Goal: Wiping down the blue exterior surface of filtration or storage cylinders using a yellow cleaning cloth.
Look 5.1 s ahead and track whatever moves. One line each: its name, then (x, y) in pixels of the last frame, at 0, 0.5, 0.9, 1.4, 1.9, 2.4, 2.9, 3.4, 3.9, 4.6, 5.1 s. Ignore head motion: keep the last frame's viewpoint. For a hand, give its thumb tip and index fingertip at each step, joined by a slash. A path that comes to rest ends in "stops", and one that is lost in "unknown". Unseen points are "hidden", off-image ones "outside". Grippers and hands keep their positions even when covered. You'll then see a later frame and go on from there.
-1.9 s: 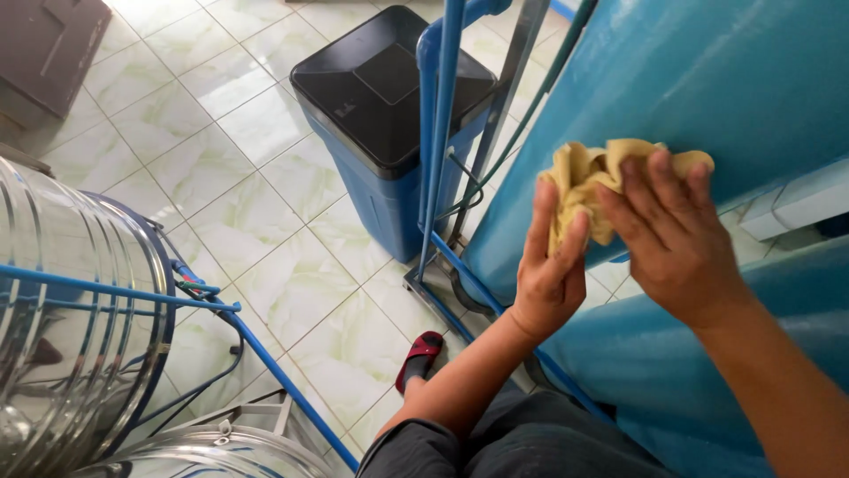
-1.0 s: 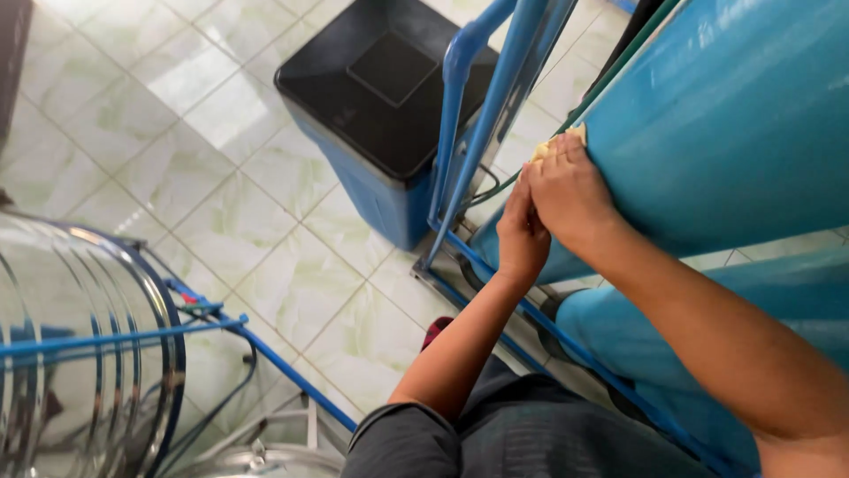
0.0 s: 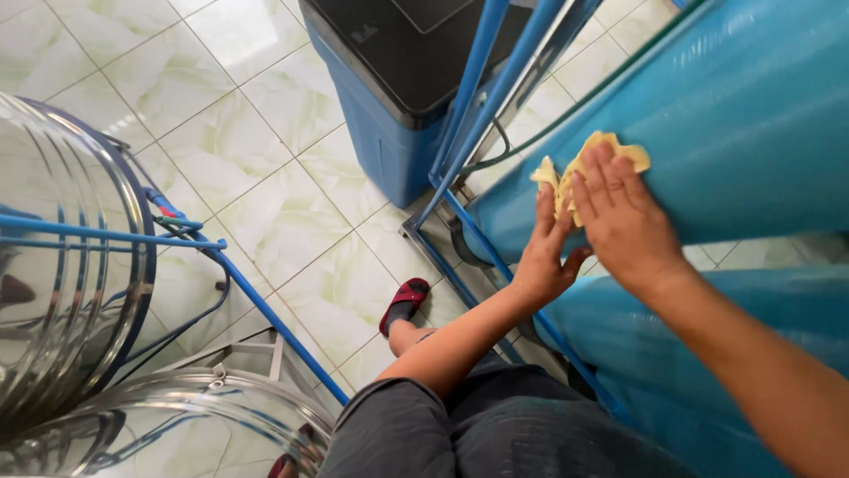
yellow cleaning cloth: (580, 173) (544, 139) (532, 188) (660, 279) (691, 102) outside outside outside outside outside outside
left hand: (585, 249)/(571, 194) (523, 171)/(522, 150) (524, 236)/(532, 226) (618, 295)/(648, 269) (643, 225)/(644, 186) outside outside outside outside outside outside
right hand: (590, 210)/(578, 170) (528, 158)/(540, 138) (536, 220)/(537, 195) (697, 299)/(675, 275) (620, 179)/(605, 148) outside unknown

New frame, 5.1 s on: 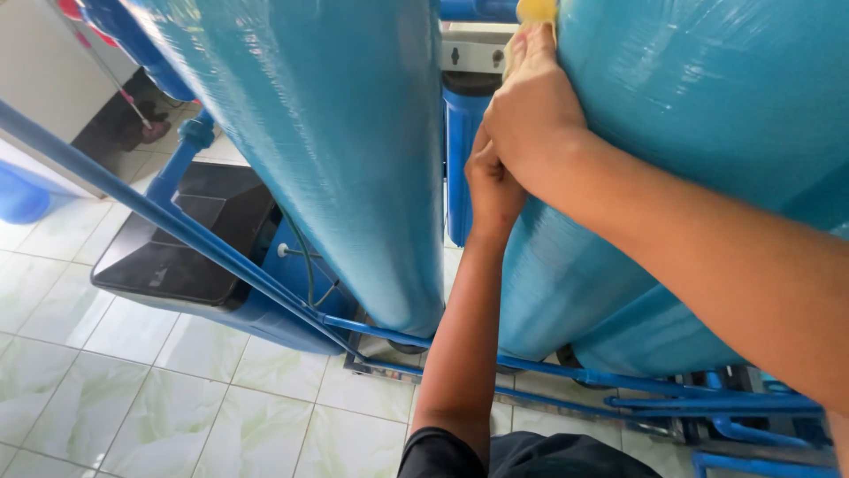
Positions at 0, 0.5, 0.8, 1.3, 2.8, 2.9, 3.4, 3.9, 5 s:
yellow cleaning cloth: (535, 16) (580, 168) (652, 202) (554, 179) (556, 257) (518, 240) (508, 119) (512, 201) (482, 232)
left hand: (536, 145)/(533, 131) (573, 241)/(597, 220) (629, 288)/(667, 261) (568, 255)/(574, 220) (563, 311)/(574, 291) (547, 292)/(553, 267) (500, 185)/(489, 159) (511, 256)/(519, 235) (519, 262)/(503, 242)
right hand: (513, 124)/(516, 72) (626, 226)/(589, 195) (726, 250)/(670, 232) (569, 228)/(547, 178) (609, 277)/(560, 267) (562, 267)/(526, 245) (482, 172)/(483, 141) (512, 234)/(510, 213) (494, 249)/(481, 217)

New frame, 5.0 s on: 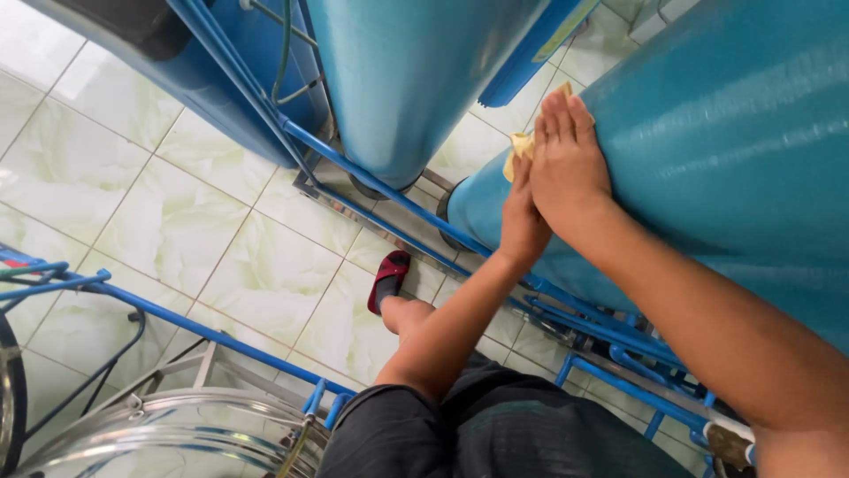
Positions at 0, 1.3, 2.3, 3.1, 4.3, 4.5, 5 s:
yellow cleaning cloth: (533, 135) (516, 250) (568, 135) (456, 230) (456, 169) (443, 177) (436, 236)
left hand: (554, 191)/(550, 161) (513, 293)/(528, 266) (537, 180)/(539, 173) (491, 277)/(491, 269) (465, 191)/(464, 183) (455, 206)/(453, 191) (458, 260)/(459, 250)
right hand: (535, 163)/(543, 116) (538, 274)/(521, 247) (527, 168)/(535, 152) (468, 266)/(467, 251) (458, 176)/(465, 157) (450, 193)/(455, 175) (444, 260)/(443, 238)

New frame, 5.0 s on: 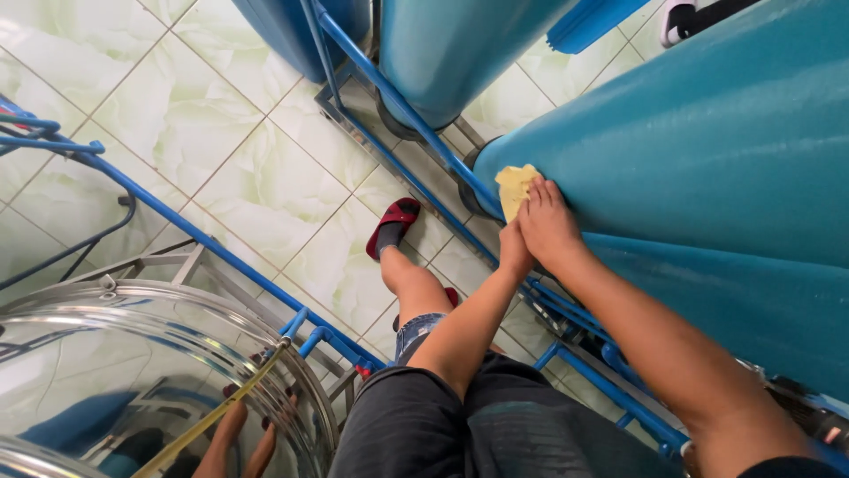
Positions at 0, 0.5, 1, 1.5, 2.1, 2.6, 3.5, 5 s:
yellow cleaning cloth: (516, 189) (533, 163) (531, 138) (522, 212) (752, 319) outside outside outside
left hand: (530, 219)/(530, 209) (528, 180)/(537, 171) (542, 164)/(543, 144) (556, 249)/(549, 234) (690, 344)/(769, 360) outside outside outside
right hand: (525, 217)/(528, 193) (538, 196)/(533, 163) (538, 159)/(546, 136) (539, 241)/(542, 215) (778, 386)/(803, 353) outside outside outside

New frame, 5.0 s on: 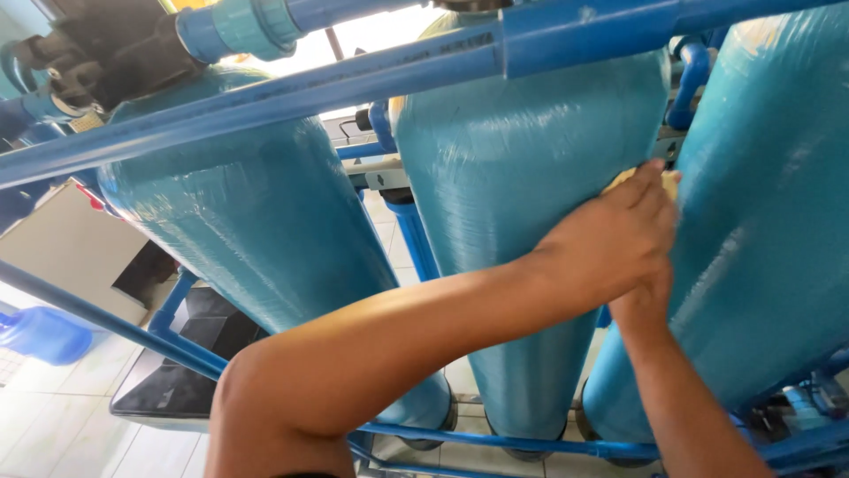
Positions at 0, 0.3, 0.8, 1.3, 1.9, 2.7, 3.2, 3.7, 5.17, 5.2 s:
yellow cleaning cloth: (637, 181) (687, 164) (646, 293) (620, 303) (716, 234) (570, 408) (622, 345) hidden (582, 390) (585, 392)
left hand: (642, 243)/(663, 200) (735, 171)/(738, 156) (647, 365)/(641, 359) (713, 373)/(746, 359) (689, 306)/(697, 287) (528, 443)/(565, 418) (577, 405)/(597, 381) (645, 385)/(665, 367) (581, 446)/(596, 415) (576, 451)/(593, 422)
right hand: (603, 233)/(638, 191) (605, 244)/(632, 219) (617, 345)/(635, 334) (671, 373)/(723, 364) (649, 305)/(686, 281) (530, 428)/(581, 419) (584, 368)/(612, 356) (596, 351)/(620, 332) (541, 442)/(570, 439) (540, 442)/(570, 439)

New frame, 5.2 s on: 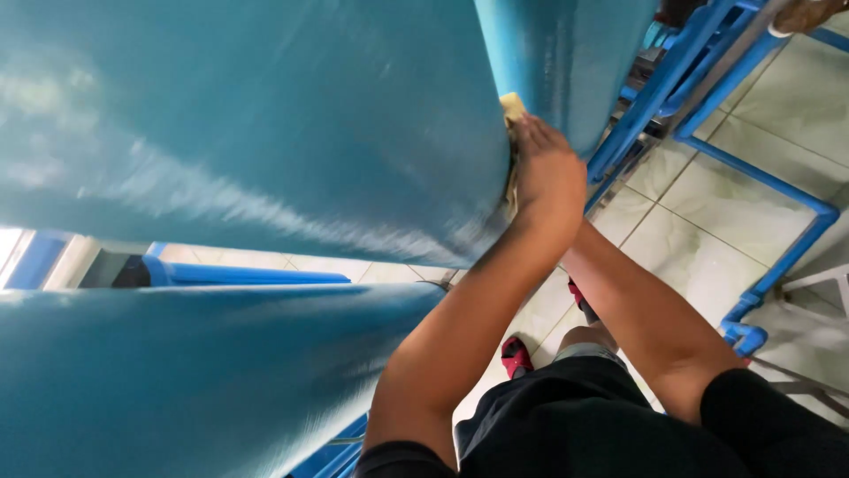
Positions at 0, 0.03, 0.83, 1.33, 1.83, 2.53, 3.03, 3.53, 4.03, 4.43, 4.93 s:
yellow cleaning cloth: (512, 126) (516, 124) (537, 204) (490, 134) (496, 228) (477, 255) (452, 233) (495, 271) (480, 294) (443, 285) (470, 347)
left hand: (555, 157)/(539, 126) (557, 166)/(543, 134) (534, 267)/(551, 231) (532, 196)/(541, 158) (497, 311)/(514, 279) (495, 307)/(507, 275) (498, 264)/(488, 236) (511, 334)/(506, 302) (498, 339)/(495, 310) (481, 315)/(467, 292) (485, 374)/(476, 358)
right hand: (533, 197)/(545, 169) (532, 198)/(545, 169) (510, 230)/(530, 204) (492, 116)/(475, 125) (512, 218)/(494, 208) (473, 257)/(479, 222) (463, 262)/(463, 243) (468, 311)/(477, 294) (478, 323)/(486, 307) (458, 305)/(460, 296) (461, 371)/(462, 371)

